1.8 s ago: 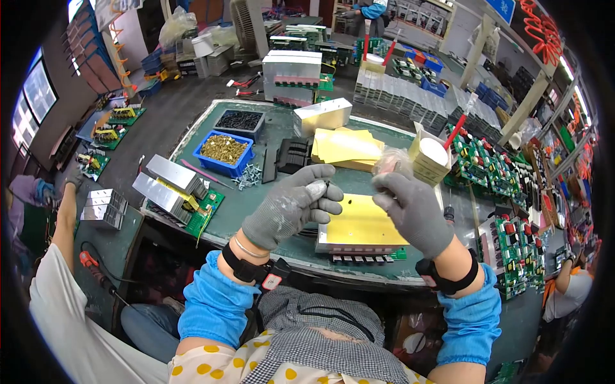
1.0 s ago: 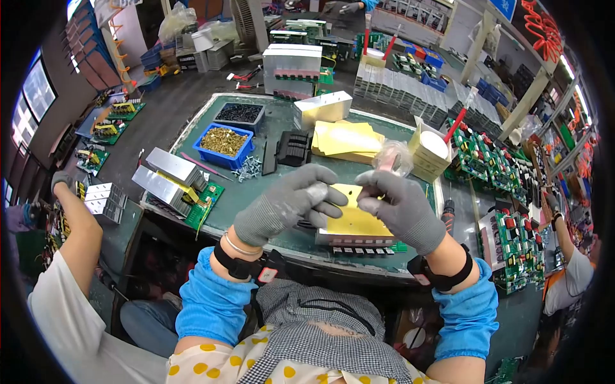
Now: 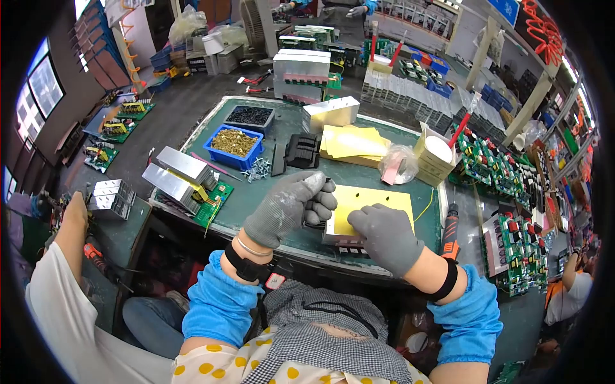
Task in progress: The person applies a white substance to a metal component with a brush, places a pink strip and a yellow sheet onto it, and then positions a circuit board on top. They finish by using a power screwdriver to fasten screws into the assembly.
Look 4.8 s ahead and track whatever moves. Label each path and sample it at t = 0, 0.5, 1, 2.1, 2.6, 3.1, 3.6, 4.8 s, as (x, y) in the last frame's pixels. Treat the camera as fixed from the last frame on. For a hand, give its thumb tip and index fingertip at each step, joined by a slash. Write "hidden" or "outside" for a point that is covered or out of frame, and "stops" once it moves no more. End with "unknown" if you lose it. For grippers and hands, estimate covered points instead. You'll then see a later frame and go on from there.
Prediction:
green circuit board with red capacitors: hidden hidden hidden hidden outside outside (490, 351) (528, 181)
left hand: (318, 173)/(330, 188) (354, 188)/(360, 204) (318, 176)/(328, 179) (297, 185)/(308, 182) (328, 200)/(339, 192) (407, 263)/(413, 245) (464, 339)/(452, 348) (346, 207)/(363, 190)
right hand: (357, 232)/(359, 226) (369, 198)/(367, 175) (396, 220)/(395, 211) (397, 226)/(397, 210) (486, 314)/(494, 303) outside (436, 361)/(441, 346) (500, 260)/(512, 189)

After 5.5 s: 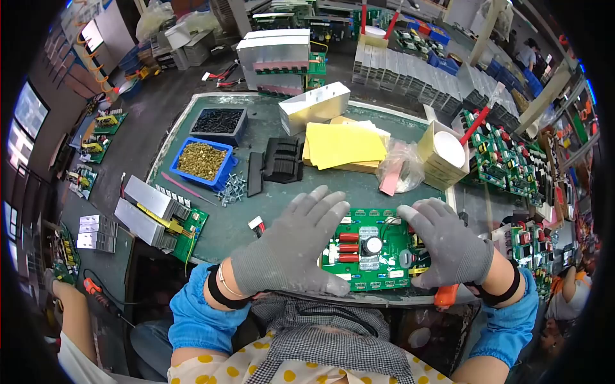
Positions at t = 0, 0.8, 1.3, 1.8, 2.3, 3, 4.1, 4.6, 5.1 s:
green circuit board with red capacitors: (373, 250) (374, 246) (371, 249) (371, 241) (361, 246) (375, 236) stops
red and black cable with white connector: (258, 228) (258, 228) (258, 228) hidden hidden (278, 245) (275, 236) (290, 236) (326, 252)
left hand: (345, 287)/(342, 206) (349, 291)/(344, 204) (350, 291)/(344, 208) (343, 289)/(337, 212) (340, 281)/(328, 233) (256, 236)/(238, 232) (249, 217)/(266, 218) (267, 199)/(283, 208) (325, 254)/(313, 253)
right hand: (418, 275)/(405, 210) (399, 289)/(401, 212) (397, 285)/(399, 216) (400, 294)/(402, 209) (367, 294)/(364, 214) (366, 293)/(335, 217) (364, 293)/(344, 229) (364, 293)/(349, 235) (365, 294)/(349, 234)

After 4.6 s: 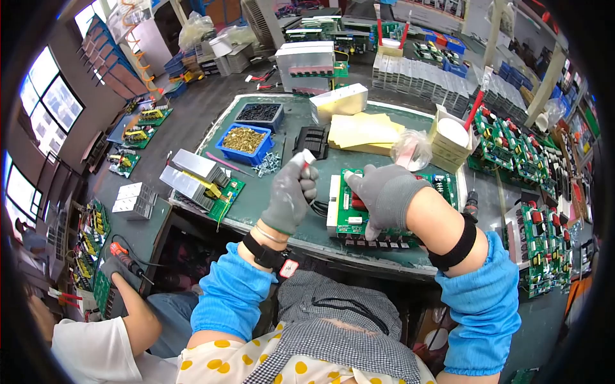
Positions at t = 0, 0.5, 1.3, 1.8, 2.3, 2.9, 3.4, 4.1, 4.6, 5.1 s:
red and black cable with white connector: (313, 192) (341, 198) (344, 196) (346, 201) (344, 197) (343, 198) (347, 194) (322, 200) (329, 200) (333, 201)
left hand: (296, 158)/(308, 165) (339, 193)/(330, 197) (346, 194)/(338, 196) (345, 207)/(346, 186) (347, 206)/(346, 192) (344, 206)/(343, 196) (343, 203)/(346, 188) (299, 194)/(303, 170) (320, 207)/(321, 197) (319, 217)/(325, 204)
right hand: (374, 237)/(361, 187) (375, 238)/(361, 185) (374, 231)/(368, 189) (371, 239)/(368, 182) (367, 225)/(367, 172) (371, 237)/(365, 175) (371, 237)/(363, 176) (372, 239)/(360, 176) (371, 237)/(361, 177) (374, 241)/(358, 176)

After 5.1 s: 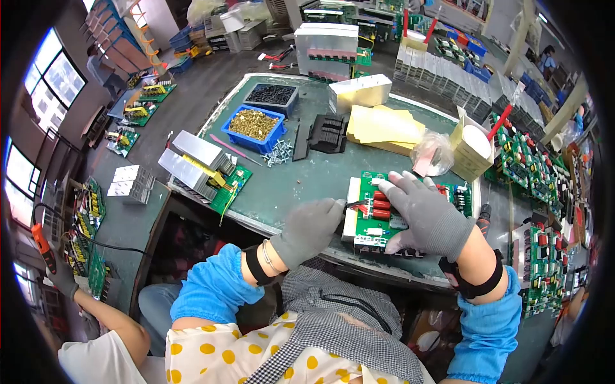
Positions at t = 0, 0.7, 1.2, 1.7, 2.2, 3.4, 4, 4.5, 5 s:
orange and black power screwdriver: (483, 220) (483, 220) (483, 220) (483, 220) (483, 220) (483, 220) (483, 220) (469, 251) (465, 264)
left hand: (334, 219)/(342, 206) (337, 226)/(338, 209) (344, 217)/(345, 203) (263, 125)/(257, 121) (256, 112)/(250, 112) (298, 130)/(305, 142) (300, 152)/(311, 161) (302, 159)/(312, 162) (316, 167)/(326, 177)
right hand: (391, 252)/(383, 182) (392, 251)/(382, 182) (397, 247)/(388, 180) (403, 247)/(396, 179) unknown

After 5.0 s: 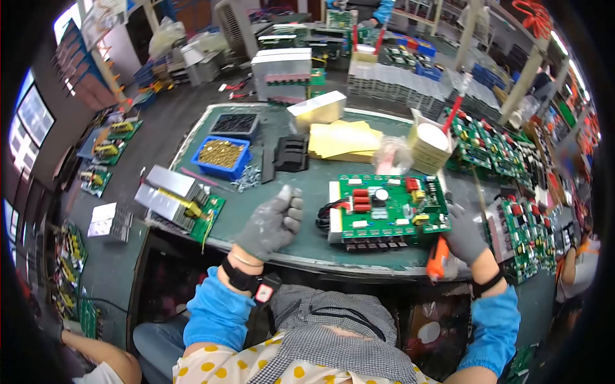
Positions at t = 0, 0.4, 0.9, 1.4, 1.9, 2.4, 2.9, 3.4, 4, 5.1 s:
orange and black power screwdriver: (442, 248) (532, 249) (438, 200) (437, 187) (480, 191) (502, 211) (501, 215) (490, 210) (447, 149) (364, 79)
flat black plastic bracket: (268, 164) (268, 164) (268, 164) (268, 164) (268, 164) (271, 152) (319, 198) stops
left hand: (284, 185)/(295, 193) (299, 186)/(311, 201) (291, 198)/(304, 212) (301, 197)/(317, 207) (269, 160)/(265, 162) (272, 160)/(258, 157) (317, 194)/(317, 206) (323, 198)/(324, 214) stops
right hand: (441, 232)/(434, 219) (512, 256)/(532, 202) (443, 209)/(438, 113) (451, 180)/(436, 123) (513, 186)/(490, 138) (531, 215)/(516, 162) (533, 222)/(515, 159) (523, 213)/(503, 149) (418, 142)/(432, 107) (322, 109)/(329, 99)

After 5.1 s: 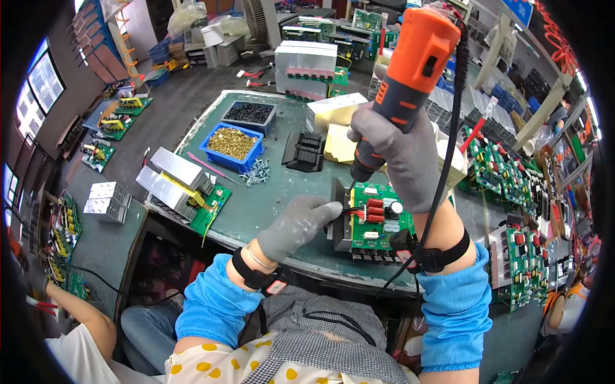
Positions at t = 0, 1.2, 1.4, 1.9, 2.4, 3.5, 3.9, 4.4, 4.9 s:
orange and black power screwdriver: (404, 91) (493, 183) (490, 185) (490, 191) (491, 202) (510, 226) (505, 227) (493, 213) (477, 203)
flat black plastic bracket: (338, 213) (343, 239) (343, 239) (343, 239) (343, 239) (343, 239) (343, 239) (347, 223) (341, 218)
left hand: (337, 204)/(333, 218) (335, 223)/(340, 202) (338, 226)/(344, 204) (333, 226)/(342, 210) (337, 222)/(341, 206) (345, 243)/(353, 227) (348, 243)/(355, 219) (346, 255)/(345, 183) (337, 250)/(346, 191)
right hand: (360, 118)/(365, 106) (516, 185)/(495, 118) (512, 185)/(483, 123) (498, 194)/(486, 128) (505, 204)/(491, 141) (540, 236)/(521, 160) (533, 231)/(519, 163) (500, 219)/(494, 157) (470, 201)/(471, 152)

